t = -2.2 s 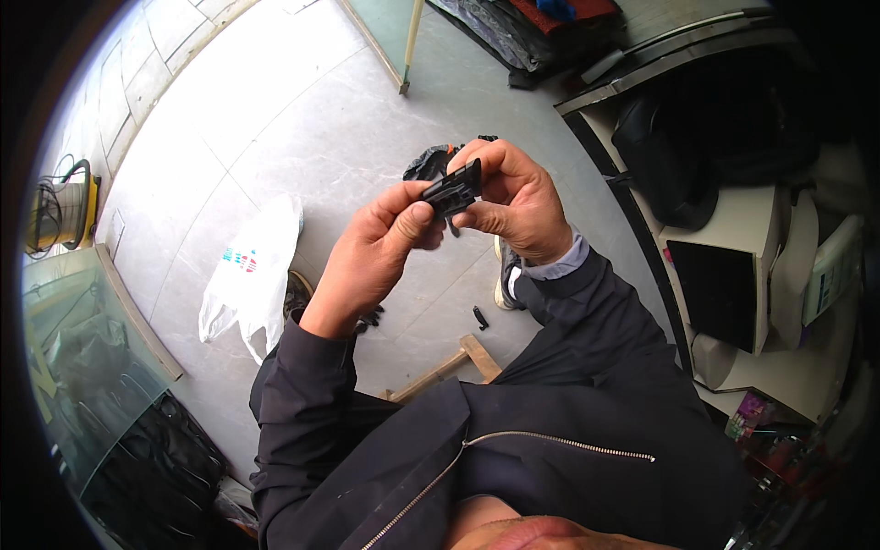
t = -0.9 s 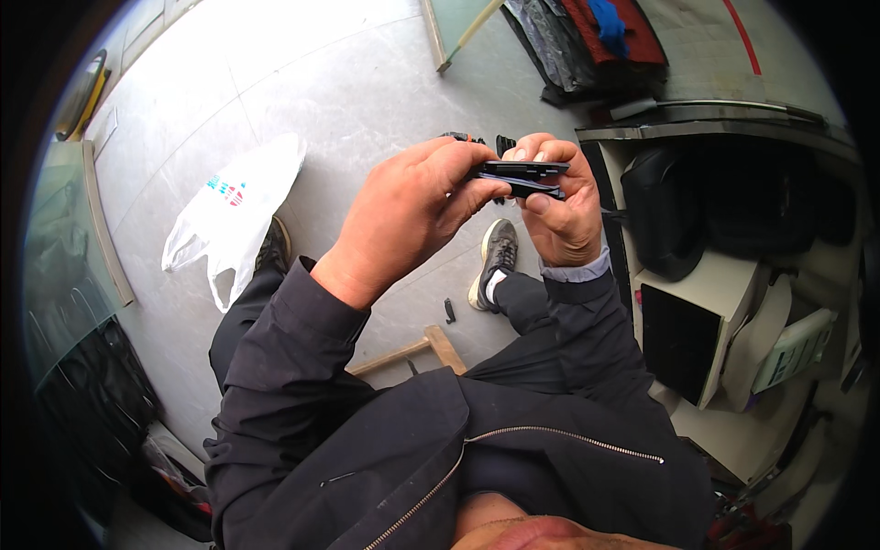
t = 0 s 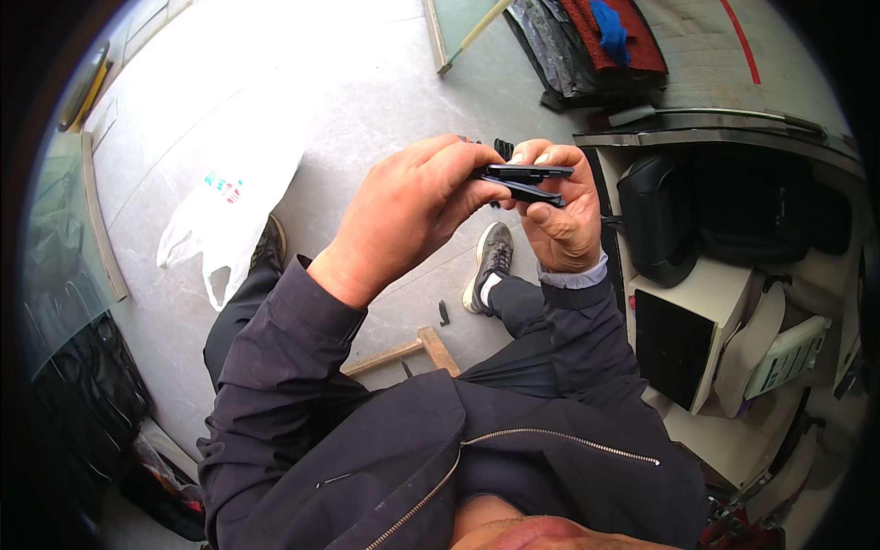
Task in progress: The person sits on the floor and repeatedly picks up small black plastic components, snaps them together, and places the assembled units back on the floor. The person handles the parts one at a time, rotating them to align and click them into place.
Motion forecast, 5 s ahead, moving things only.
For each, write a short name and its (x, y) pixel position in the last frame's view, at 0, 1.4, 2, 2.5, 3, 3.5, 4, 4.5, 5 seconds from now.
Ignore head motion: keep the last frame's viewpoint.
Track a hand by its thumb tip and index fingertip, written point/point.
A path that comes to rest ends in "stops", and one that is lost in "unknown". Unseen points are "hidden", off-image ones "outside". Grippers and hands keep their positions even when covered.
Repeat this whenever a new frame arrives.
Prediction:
black plastic latch component: (525, 183) (506, 175) (495, 183) (503, 177) (513, 168) (516, 167) (497, 173) (486, 181) (483, 171)
left hand: (499, 196)/(487, 165) (489, 185)/(491, 155) (471, 151)/(486, 155) (487, 166)/(486, 155) (461, 143)/(483, 139) (474, 166)/(489, 141) (472, 157)/(483, 129) (459, 148)/(472, 129) (448, 135)/(466, 127)
right hand: (531, 214)/(540, 153) (493, 197)/(506, 150) (483, 200)/(501, 166) (488, 194)/(511, 165) (498, 186)/(520, 158) (498, 187)/(523, 156) (489, 188)/(506, 160) (467, 197)/(489, 161) (472, 190)/(492, 160)

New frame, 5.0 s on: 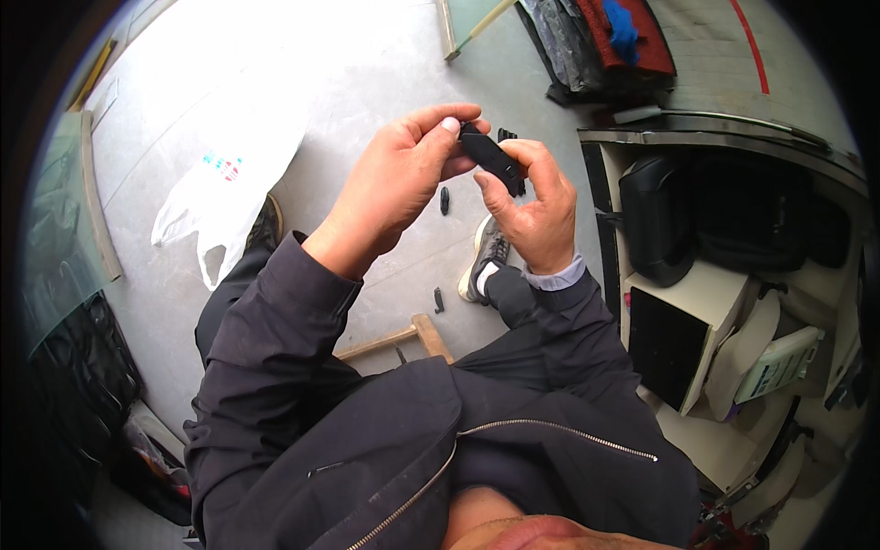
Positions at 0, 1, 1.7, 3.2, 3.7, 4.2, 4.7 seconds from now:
black plastic latch component: (491, 157) (527, 131) (467, 196) stops
black plastic latch component: hidden (414, 167) (414, 167) (415, 164) (402, 175) stops
black plastic latch component: hidden (402, 172) (402, 172) (402, 172) (394, 178) (389, 184) (389, 184)
left hand: (458, 117)/(476, 112) (359, 56)/(373, 43) (313, 55)/(386, 41) (394, 82)/(382, 82) (394, 80)/(385, 82) (406, 77)/(393, 78) unknown
right hand: (478, 175)/(500, 146) (526, 138)/(545, 119) (461, 205)/(469, 204) (393, 176)/(425, 162) (387, 189)/(406, 163) (402, 193)/(409, 166) (396, 196)/(412, 184)

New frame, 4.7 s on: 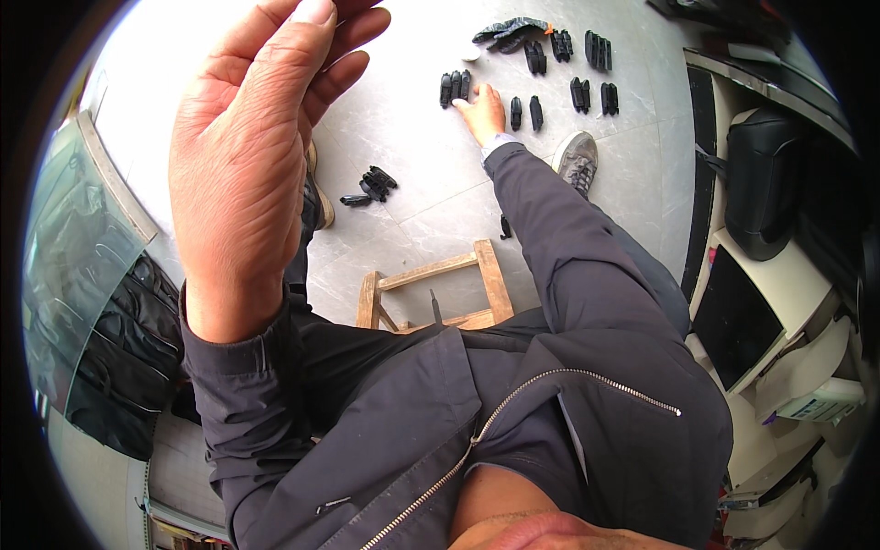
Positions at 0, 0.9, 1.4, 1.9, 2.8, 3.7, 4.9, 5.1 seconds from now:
black plastic latch component: (455, 87) (455, 87) (458, 84) (459, 86) (453, 85) (468, 100) (526, 129) (552, 110)
right hand: (455, 104)/(475, 90) (435, 100)/(448, 102) (436, 101)/(447, 106) (442, 108)/(452, 108) (445, 97)/(460, 94) (470, 112)/(480, 102) (539, 159)/(546, 118) (563, 142)/(570, 96)

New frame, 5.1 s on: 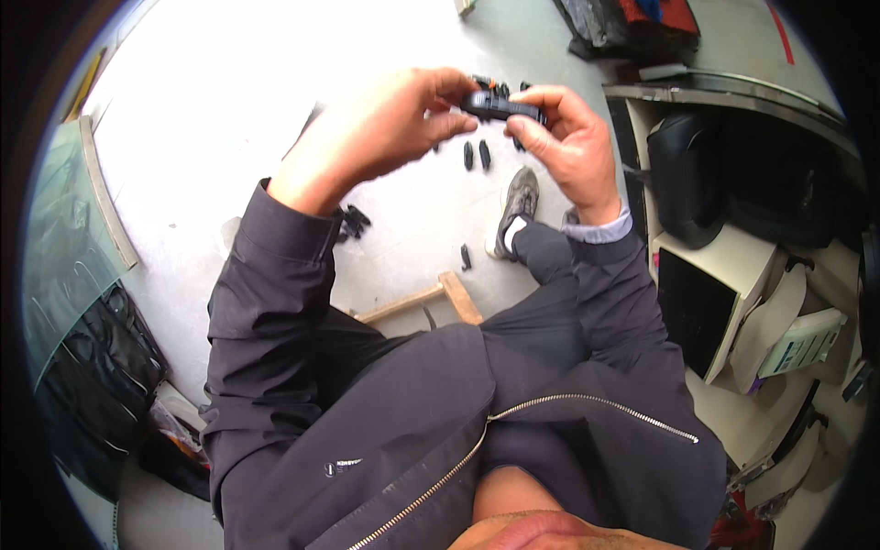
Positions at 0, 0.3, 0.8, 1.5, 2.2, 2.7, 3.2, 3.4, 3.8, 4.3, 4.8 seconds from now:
left hand: (476, 117)/(475, 91) (483, 102)/(488, 92) (470, 109)/(484, 97) (488, 116)/(488, 105) (506, 117)/(500, 93) (507, 135)/(495, 99) (501, 130)/(491, 101) (504, 139)/(497, 115) (501, 142)/(499, 120) (507, 129)/(503, 112) (499, 139)/(494, 116)
right hand: (512, 126)/(513, 102) (511, 128)/(510, 103) (489, 132)/(496, 118) (487, 128)/(486, 118) (498, 131)/(494, 105) (502, 120)/(500, 92) (509, 121)/(508, 93) (507, 128)/(504, 96) (505, 135)/(504, 102) (513, 122)/(510, 99) (513, 132)/(512, 104)

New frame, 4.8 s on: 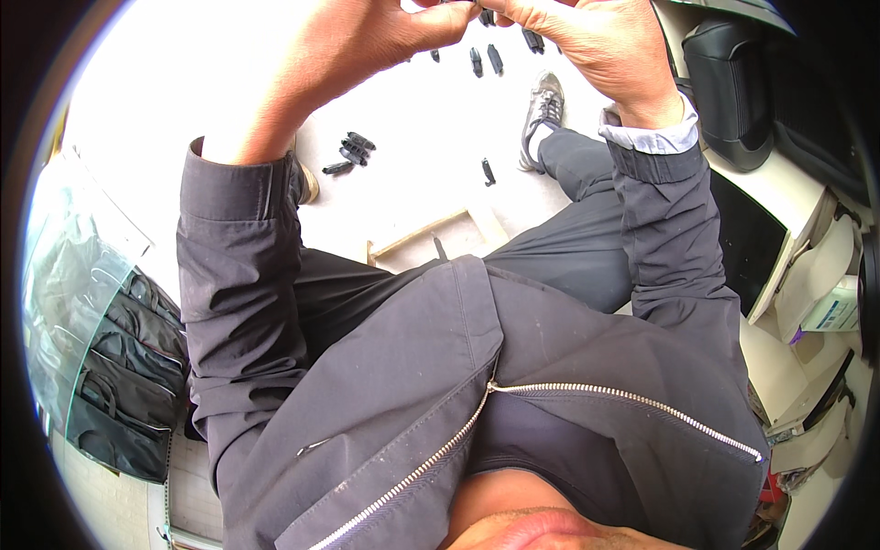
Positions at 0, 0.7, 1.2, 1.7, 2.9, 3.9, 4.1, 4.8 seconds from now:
black plastic latch component: hidden hidden outside outside (369, 4) (368, 4) (361, 18) (359, 3)
left hand: (471, 9)/outside outside outside (411, 22)/outside (369, 47)/(373, 14) (363, 51)/(363, 9) (352, 40)/(354, 1) (350, 28)/outside
right hand: outside outside outside (449, 8)/outside (401, 30)/(404, 8) (387, 36)/(397, 10) (383, 46)/(392, 17) (389, 31)/(407, 9)

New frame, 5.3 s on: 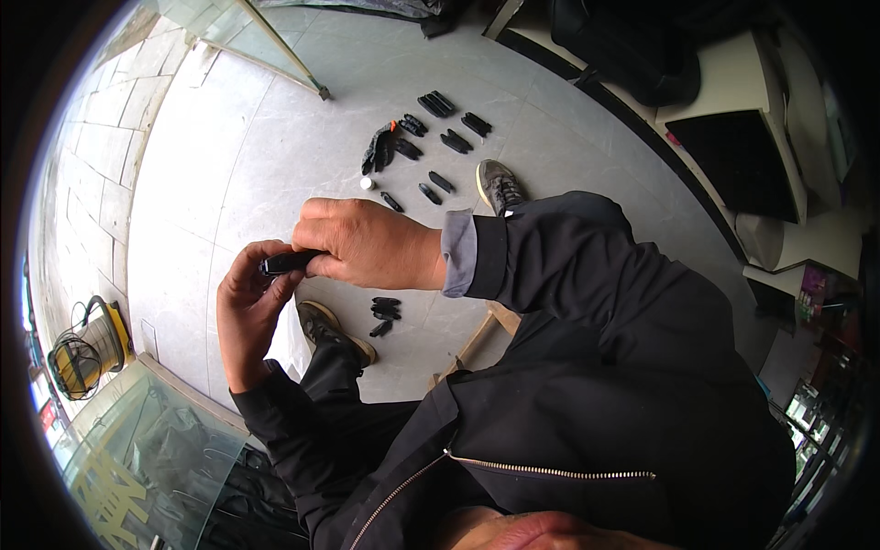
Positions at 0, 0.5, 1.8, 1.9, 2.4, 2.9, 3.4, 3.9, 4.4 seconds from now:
black plastic latch component: (290, 261) (289, 263) (309, 267) (309, 267) (315, 211) (380, 165) (417, 191) (404, 191) (400, 189)
left hand: (297, 274)/(289, 250) (294, 275)/(283, 251) (312, 279)/(301, 252) (312, 280)/(301, 252) (273, 245)/(265, 225) (233, 243)/(227, 233) (258, 258)/(250, 251) (281, 249)/(274, 242) (282, 254)/(275, 247)
right hand: (309, 271)/(310, 252) (315, 273)/(315, 252) (330, 278)/(341, 260) (331, 278)/(342, 260) (325, 233)/(334, 213) (387, 184)/(404, 172) (420, 202)/(430, 195) (407, 201)/(415, 187) (399, 205)/(402, 179)

